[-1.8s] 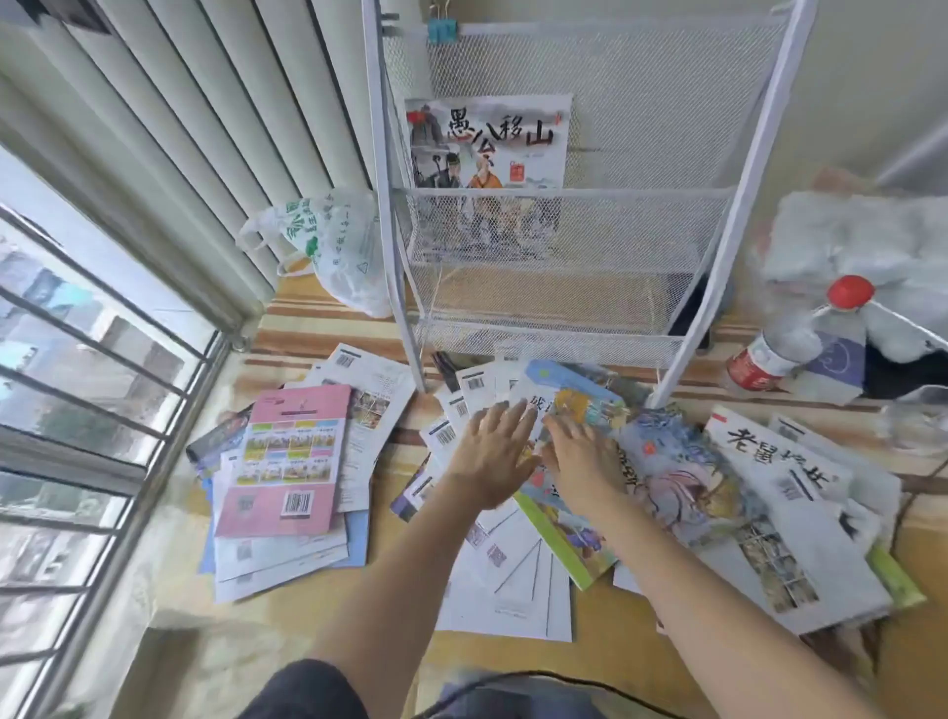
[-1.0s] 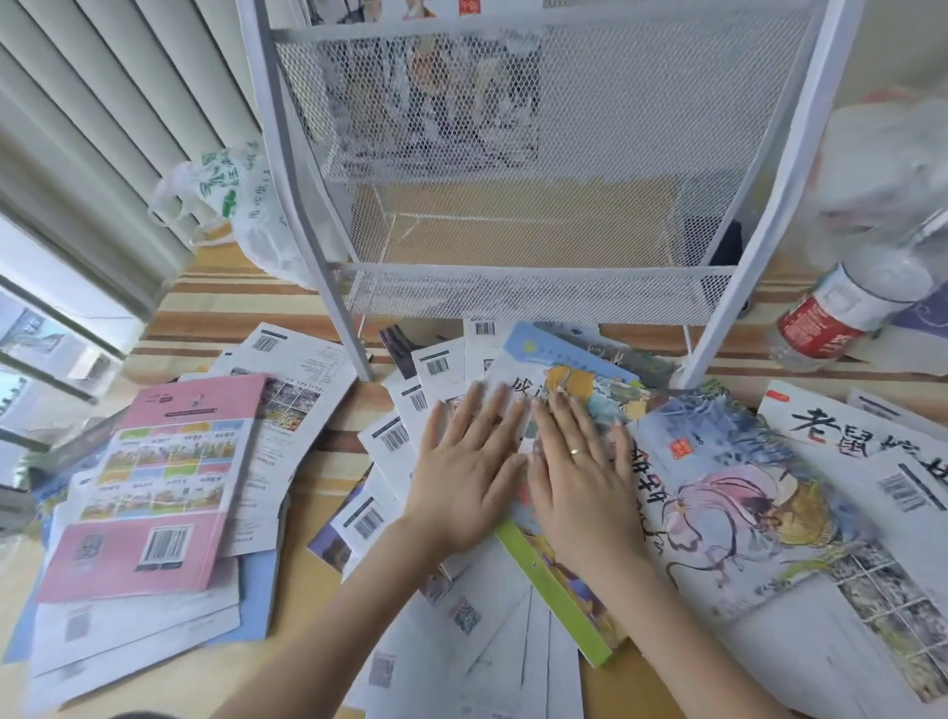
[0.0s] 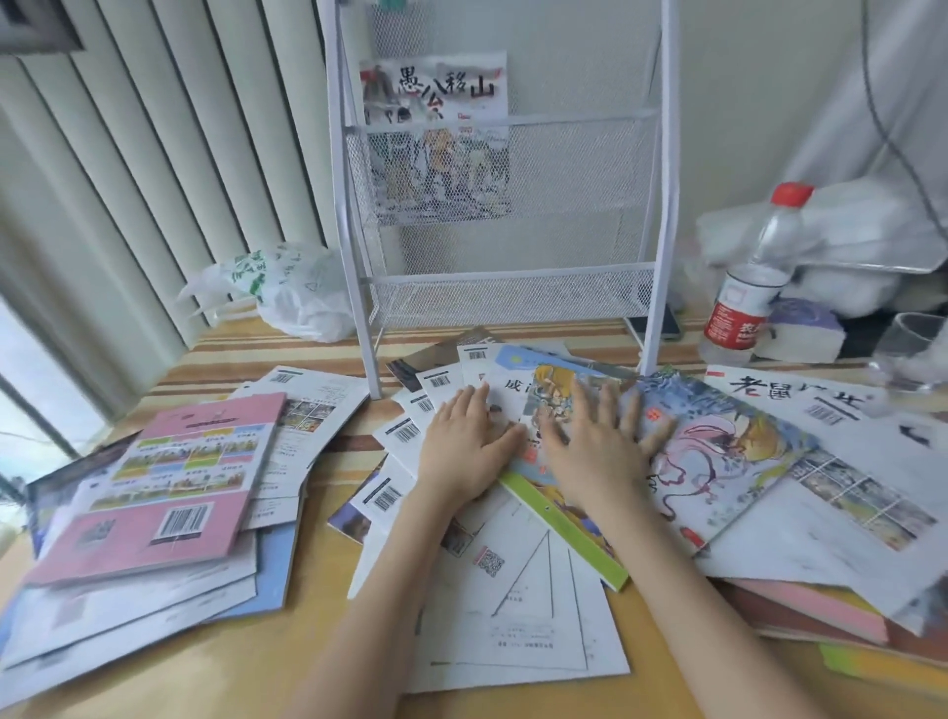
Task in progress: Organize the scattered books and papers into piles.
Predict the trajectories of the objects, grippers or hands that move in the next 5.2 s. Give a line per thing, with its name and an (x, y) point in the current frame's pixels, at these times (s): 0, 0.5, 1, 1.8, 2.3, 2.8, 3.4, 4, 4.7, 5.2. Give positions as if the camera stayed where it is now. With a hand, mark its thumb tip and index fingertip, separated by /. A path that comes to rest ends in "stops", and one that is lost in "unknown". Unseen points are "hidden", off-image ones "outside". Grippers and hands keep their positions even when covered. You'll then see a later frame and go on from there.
blue-grey Snail Girl picture books: (711, 452) (668, 456) (565, 427) (513, 408) (538, 366) (506, 395) (488, 476) (474, 461) (484, 462) (459, 512)
Golden Axe and Silver Axe picture book: hidden hidden (678, 420) (678, 420) (678, 420) (678, 420) (678, 420) (620, 442) (639, 358) (500, 350)
left hand: (518, 422)/(483, 377) (534, 430)/(532, 400) (488, 393)/(498, 413) (451, 382)/(457, 385) (440, 354)/(477, 357) (487, 402)/(481, 379) (456, 393)/(488, 404) (460, 431)/(450, 410) (473, 415)/(458, 367) (399, 357)/(452, 369)
right hand: (546, 412)/(575, 377) (532, 449)/(528, 389) (507, 488)/(455, 407) (581, 387)/(619, 376) (609, 334)/(619, 332) (546, 337)/(571, 285) (518, 401)/(502, 366) (596, 419)/(662, 361) (598, 304)/(572, 294) (419, 429)/(416, 443)

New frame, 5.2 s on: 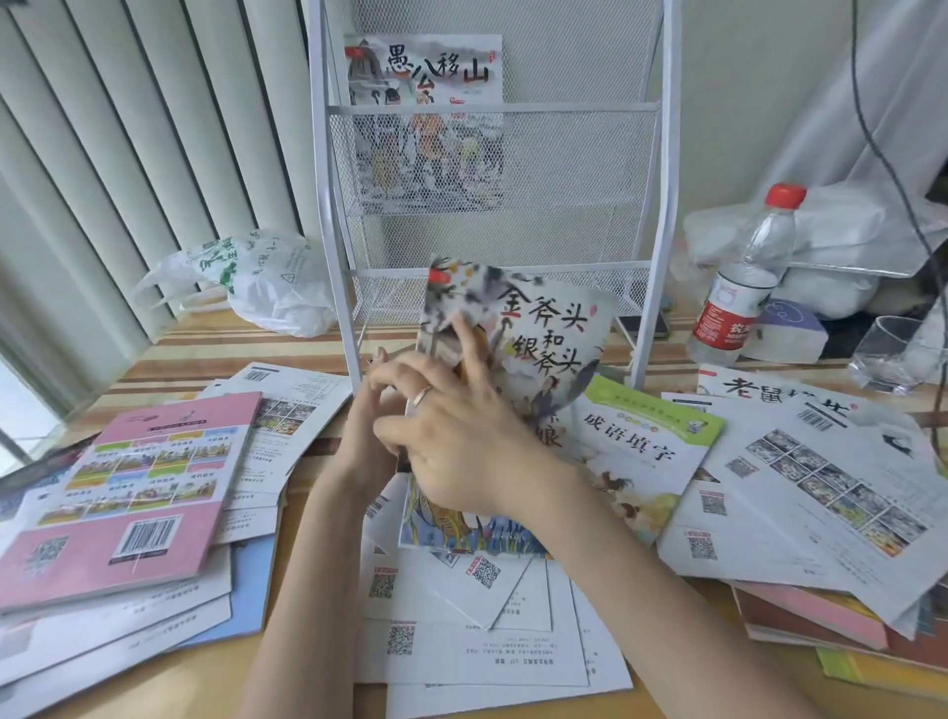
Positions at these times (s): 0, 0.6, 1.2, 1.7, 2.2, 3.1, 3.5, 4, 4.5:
blue-grey Snail Girl picture books: (452, 522) (437, 424) (495, 364) (555, 302) hidden hidden hidden hidden hidden
Golden Axe and Silver Axe picture book: (511, 356) (559, 421) (489, 442) (520, 390) (521, 377) (556, 457) (557, 459) (561, 456) (565, 457)
Sima Guang picture books with white backs: (829, 497) (829, 497) (829, 497) (829, 497) (829, 497) (763, 495) (735, 491) (716, 497) (717, 494)
left hand: (387, 356)/(445, 370) (423, 372)/(421, 371) (472, 413)/(454, 368) (465, 367)/(459, 350) (496, 387)/(494, 376) (508, 437)/(472, 369) (513, 433)/(482, 378) (517, 421)/(487, 379) (522, 418)/(497, 376)
right hand: (411, 435)/(407, 450) (435, 442)/(419, 393) (521, 380)/(535, 341) (583, 340)/(585, 344) (592, 348)/(571, 342) (753, 431)/(795, 393) (761, 424)/(808, 401) (768, 437)/(806, 417) (737, 436)/(772, 417)

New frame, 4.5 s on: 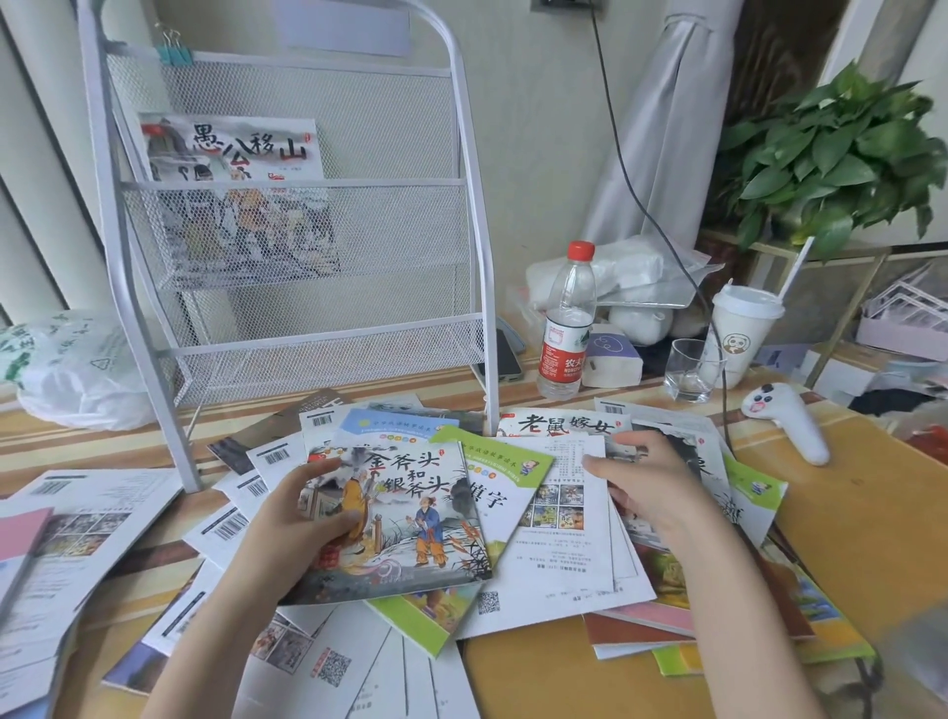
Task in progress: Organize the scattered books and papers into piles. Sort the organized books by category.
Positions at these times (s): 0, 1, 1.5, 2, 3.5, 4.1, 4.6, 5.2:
Golden Axe and Silver Axe picture book: (393, 519) (378, 520) (360, 552) hidden hidden hidden hidden hidden
Sima Guang picture books with white backs: (555, 522) (568, 368) (309, 493) (377, 447) (382, 495) (409, 490) (398, 504) (361, 506)
left hand: (371, 482)/(343, 441) (361, 504)/(349, 459) (273, 441)/(365, 477) (315, 478)/(314, 469) (289, 480)/(274, 446) (321, 461)/(323, 425) (308, 471)/(292, 441) (313, 489)/(274, 446)
right hand: (572, 462)/(599, 439) (644, 312)/(631, 292) (408, 487)/(394, 480) (440, 452)/(466, 431) (452, 484)/(454, 447) (466, 483)/(459, 440) (443, 477)/(456, 443) (462, 457)/(467, 426)

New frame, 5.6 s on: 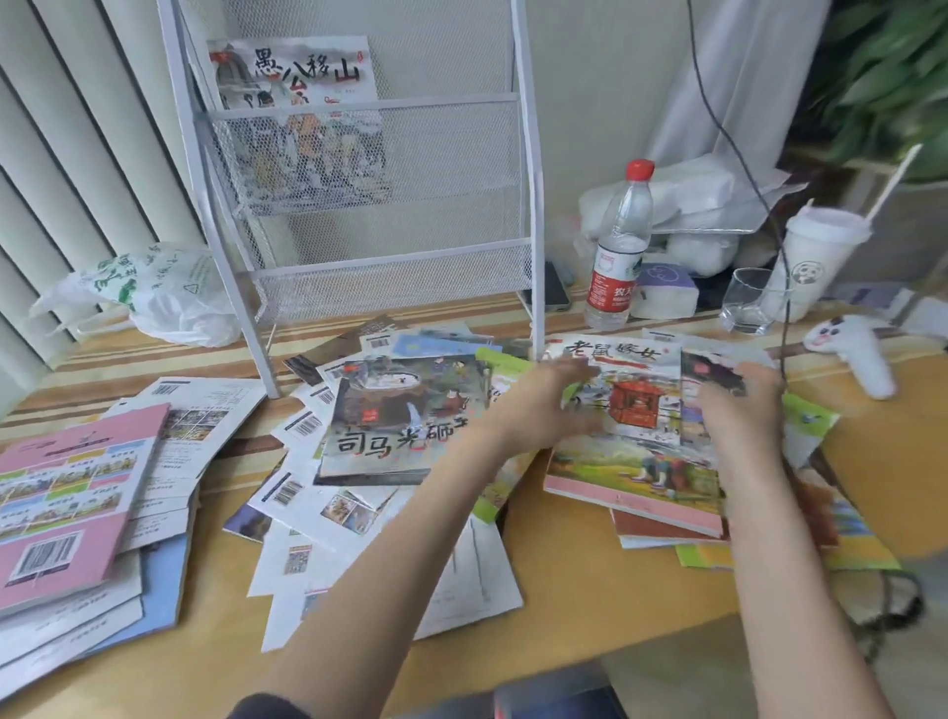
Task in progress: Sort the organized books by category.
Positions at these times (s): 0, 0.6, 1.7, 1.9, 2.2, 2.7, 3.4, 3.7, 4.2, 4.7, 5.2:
white Mouse Bride picture books: (622, 388) (659, 391) (750, 337) (748, 345) (680, 374) (452, 394) (395, 415) (403, 348) (383, 394) (201, 458) (208, 480)
green idiom puzzle book: (504, 400) (504, 400) (504, 400) (504, 400) (504, 400) (504, 400) (504, 400) (504, 400) (504, 400) (504, 400) (493, 426)
blue idiom book: (441, 345) (441, 345) (441, 345) (441, 345) (441, 345) (441, 345) (441, 345) (441, 345) (441, 345) (441, 345) (421, 382)
left hand: (607, 422)/(596, 362) (684, 450)/(665, 379) (664, 336)/(607, 306) (657, 335)/(657, 342) (627, 360)/(611, 365) (410, 376)/(384, 364) (372, 393)/(360, 390) (369, 351)/(353, 323) (372, 380)/(349, 371) (193, 436)/(164, 453) (165, 488)/(108, 467)
right hand: (704, 384)/(723, 370) (775, 383)/(779, 371) (787, 358)/(787, 340) (813, 327)/(790, 304) (702, 367)/(723, 346) (478, 374)/(515, 346) (438, 391)/(471, 354) (444, 325)/(462, 296) (419, 372)/(438, 353) (284, 453)/(296, 405) (344, 447)/(379, 374)

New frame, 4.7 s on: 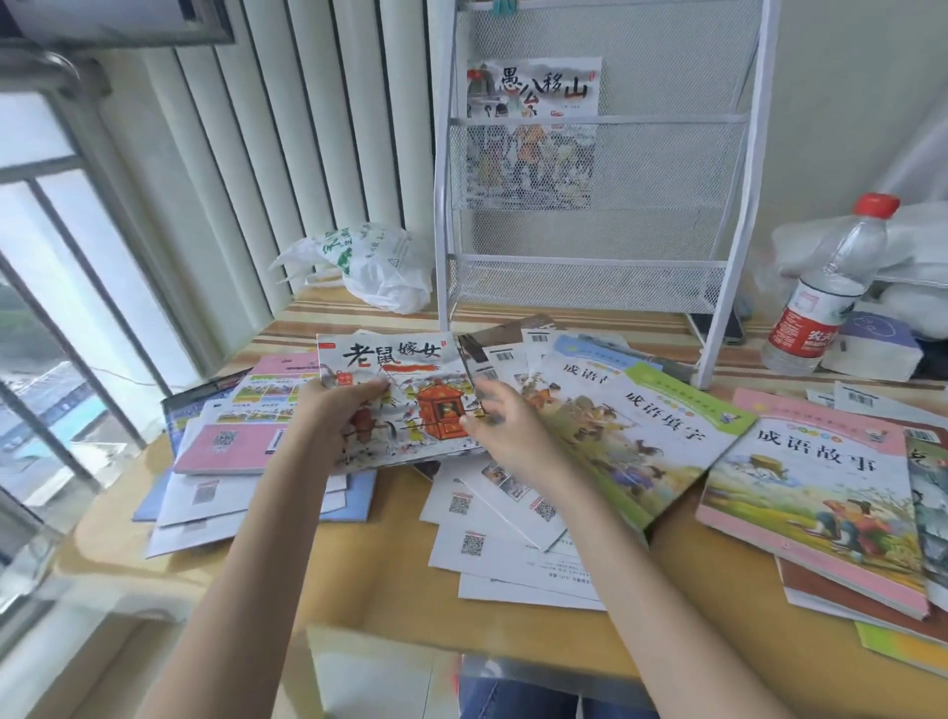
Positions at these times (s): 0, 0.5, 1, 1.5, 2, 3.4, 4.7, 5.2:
white Mouse Bride picture books: (400, 397) (385, 417) (392, 409) stops
green idiom puzzle book: (652, 442) (639, 437) (651, 428) (590, 385) (627, 394) (606, 389) (527, 171) (419, 165)
pink idiom story book: (815, 489) (815, 489) (815, 489) (815, 489) (812, 482) (706, 436) (536, 322) (468, 322)
dark green legend picture book: (930, 504) (930, 504) (930, 504) (930, 504) (930, 504) (775, 460) (619, 400) (619, 400)
left hand: (394, 379)/(364, 388) (362, 415)/(326, 388) (555, 385)/(539, 370) (526, 365)/(524, 390) (595, 412)/(584, 374) (608, 435)/(619, 393) (495, 320)/(508, 308) (437, 315)/(448, 292)
right hand: (460, 411)/(471, 374) (504, 420)/(546, 364) (543, 448)/(569, 396) (517, 414)/(517, 386) (700, 462)/(739, 415) (637, 398)/(625, 341) (601, 318)/(592, 302) (547, 369)/(541, 351)

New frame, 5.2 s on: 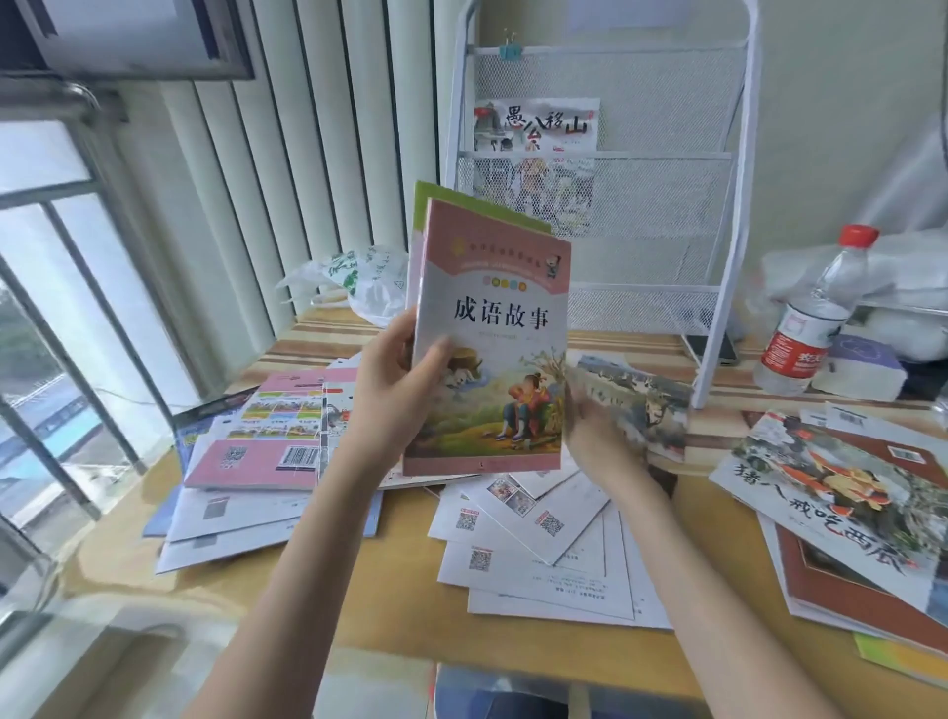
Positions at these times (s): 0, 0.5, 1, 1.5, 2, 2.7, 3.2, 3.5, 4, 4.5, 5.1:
green idiom puzzle book: (467, 205) (533, 215) hidden hidden hidden hidden hidden hidden hidden hidden hidden
pink idiom story book: (489, 341) (523, 347) (486, 403) (495, 407) (501, 425) (521, 471) (517, 421) (525, 412) hidden hidden hidden
pink idiom puzzle book: (267, 433) (267, 433) (267, 433) (288, 409) (352, 271) (505, 390) (517, 386) (511, 345) (537, 410) (583, 410) (580, 404)
left hand: (451, 335)/(463, 313) (469, 346)/(388, 258) (400, 360)/(393, 352) (264, 403)/(241, 411) (309, 289)/(295, 293) (449, 375)/(455, 363) (446, 364)/(448, 363) (440, 343)/(438, 340) (564, 440)/(569, 434) (541, 368)/(501, 351) (566, 374)/(538, 343)
right hand: (552, 388)/(544, 370) (551, 331)/(558, 308) (510, 374)/(523, 356) (519, 377)/(531, 369) (525, 387)/(535, 385) (579, 373)/(548, 407) (573, 383)/(546, 397) (593, 390)/(567, 400) (580, 379)/(547, 405) (619, 379)/(611, 379) (618, 383)/(615, 373)

